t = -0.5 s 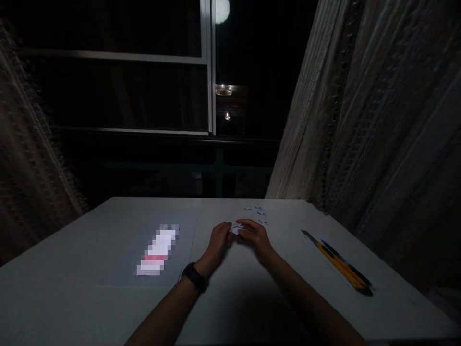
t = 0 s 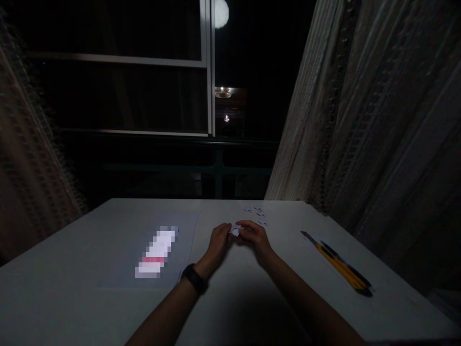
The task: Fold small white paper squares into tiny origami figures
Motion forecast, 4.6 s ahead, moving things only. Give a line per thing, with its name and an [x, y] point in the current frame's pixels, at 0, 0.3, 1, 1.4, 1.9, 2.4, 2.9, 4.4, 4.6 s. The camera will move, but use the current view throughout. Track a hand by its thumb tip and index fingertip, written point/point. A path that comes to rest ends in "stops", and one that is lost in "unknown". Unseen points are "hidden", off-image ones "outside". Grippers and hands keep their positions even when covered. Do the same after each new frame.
left hand: [232, 225]/[233, 235] [235, 227]/[235, 222] [237, 228]/[238, 224] [239, 230]/[237, 225] stops

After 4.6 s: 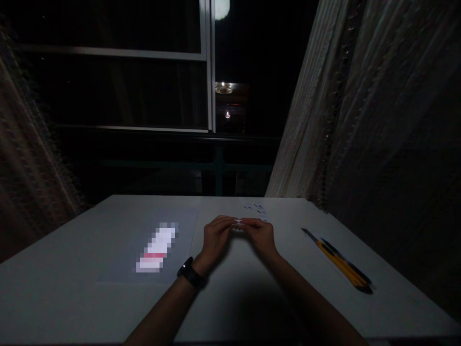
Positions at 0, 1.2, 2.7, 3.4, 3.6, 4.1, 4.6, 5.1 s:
tiny white origami figure: [238, 224] [241, 224] [239, 226] [238, 233] [237, 233] [238, 233] [240, 224] [234, 221]
left hand: [236, 225]/[240, 223] [238, 225]/[241, 224] [237, 223]/[235, 219] [239, 227]/[239, 227] [238, 226]/[238, 227] [239, 227]/[236, 223] [231, 216]/[237, 228] [229, 219]/[231, 228]
right hand: [240, 225]/[240, 223] [242, 224]/[244, 227] [236, 231]/[240, 225] [237, 232]/[241, 234] [237, 232]/[240, 235] [237, 233]/[244, 228] [248, 226]/[243, 224] [245, 222]/[241, 222]

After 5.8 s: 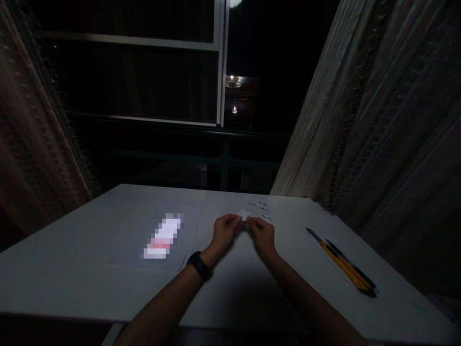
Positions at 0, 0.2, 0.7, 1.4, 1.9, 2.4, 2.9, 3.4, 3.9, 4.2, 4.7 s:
tiny white origami figure: [243, 216] [244, 218] [245, 217] [244, 216] [245, 216] [246, 217] [248, 217] [247, 218] [246, 215] [246, 219] [250, 232]
left hand: [243, 219]/[243, 222] [244, 221]/[243, 223] [244, 219]/[245, 224] [244, 217]/[245, 223] [242, 217]/[244, 221] [244, 218]/[244, 228] [245, 217]/[245, 226] [242, 217]/[245, 228] [241, 215]/[242, 226] [243, 219]/[243, 229] [233, 217]/[232, 228]
right hand: [248, 220]/[246, 222] [249, 220]/[247, 225] [250, 219]/[248, 226] [251, 218]/[249, 226] [248, 218]/[247, 222] [249, 216]/[247, 228] [246, 219]/[246, 228] [249, 216]/[247, 231] [258, 212]/[249, 227] [248, 219]/[248, 228] [251, 225]/[257, 234]

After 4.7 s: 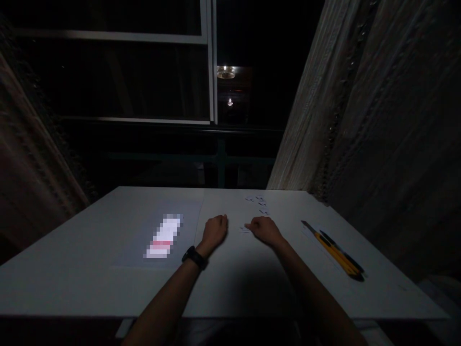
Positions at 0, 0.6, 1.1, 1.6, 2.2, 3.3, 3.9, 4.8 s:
black pen: [341, 251] [341, 251] [328, 235] [317, 201] [262, 203] [253, 209] [253, 210] [256, 207]
left hand: [228, 216]/[227, 227] [243, 231]/[245, 228] [246, 235]/[251, 231] [245, 239]/[252, 229] [247, 239]/[253, 232] stops
right hand: [246, 223]/[252, 230] [246, 231]/[254, 237] [327, 234]/[326, 231] [309, 193]/[301, 191] [251, 206]/[250, 213] [243, 216]/[244, 221] [243, 215]/[244, 221] [247, 214]/[249, 221]

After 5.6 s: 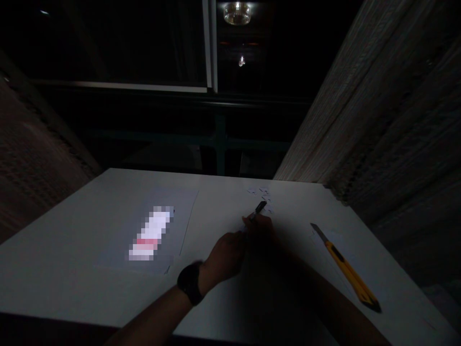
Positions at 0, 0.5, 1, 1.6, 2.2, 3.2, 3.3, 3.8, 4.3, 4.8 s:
tiny white origami figure: [244, 232] [244, 231] [246, 231] [240, 235] [251, 196] [252, 201] stops
black pen: [256, 211] [256, 212] [268, 219] [253, 230] [256, 207] [355, 246] [344, 244] [346, 248] [344, 253] [344, 253]
left hand: [242, 253]/[251, 245] [241, 253]/[250, 246] [241, 254]/[251, 241] [235, 240]/[229, 241] [233, 247]/[230, 244] [239, 253]/[237, 252] [239, 255]/[237, 255] [236, 264]/[234, 259] [208, 243]/[208, 238] [198, 265]/[198, 260]
right hand: [244, 218]/[245, 225] [244, 218]/[246, 226] [255, 214]/[251, 213] [247, 238]/[246, 229] [256, 205]/[250, 199] [348, 248]/[356, 247] [342, 250]/[347, 253] [325, 247]/[325, 245] [206, 221]/[208, 213] [178, 213]/[183, 208]

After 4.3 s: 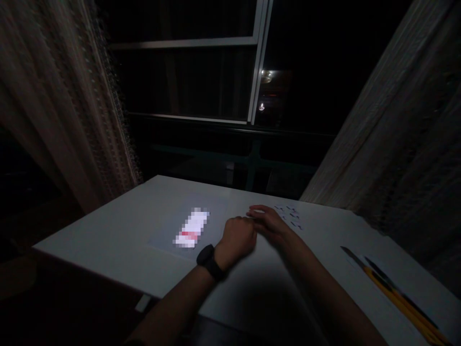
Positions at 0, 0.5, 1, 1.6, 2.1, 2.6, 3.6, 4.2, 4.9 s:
white paper sheet: [205, 227] [205, 227] [208, 228] [210, 228] [213, 227] [235, 203] [280, 235] stops
left hand: [252, 233]/[250, 231] [241, 254]/[239, 252] [239, 254]/[237, 253] [239, 253]/[239, 247] [240, 249]/[238, 241] [240, 250]/[239, 244] [258, 213]/[253, 207] [256, 210]/[253, 206] [245, 214]/[252, 206]
right hand: [250, 214]/[250, 209] [222, 208]/[226, 205] [220, 210]/[223, 205] [216, 221]/[214, 218] [218, 213]/[215, 210] [245, 198]/[245, 193] [298, 229]/[300, 213] [296, 234]/[290, 228] [300, 230]/[293, 224]

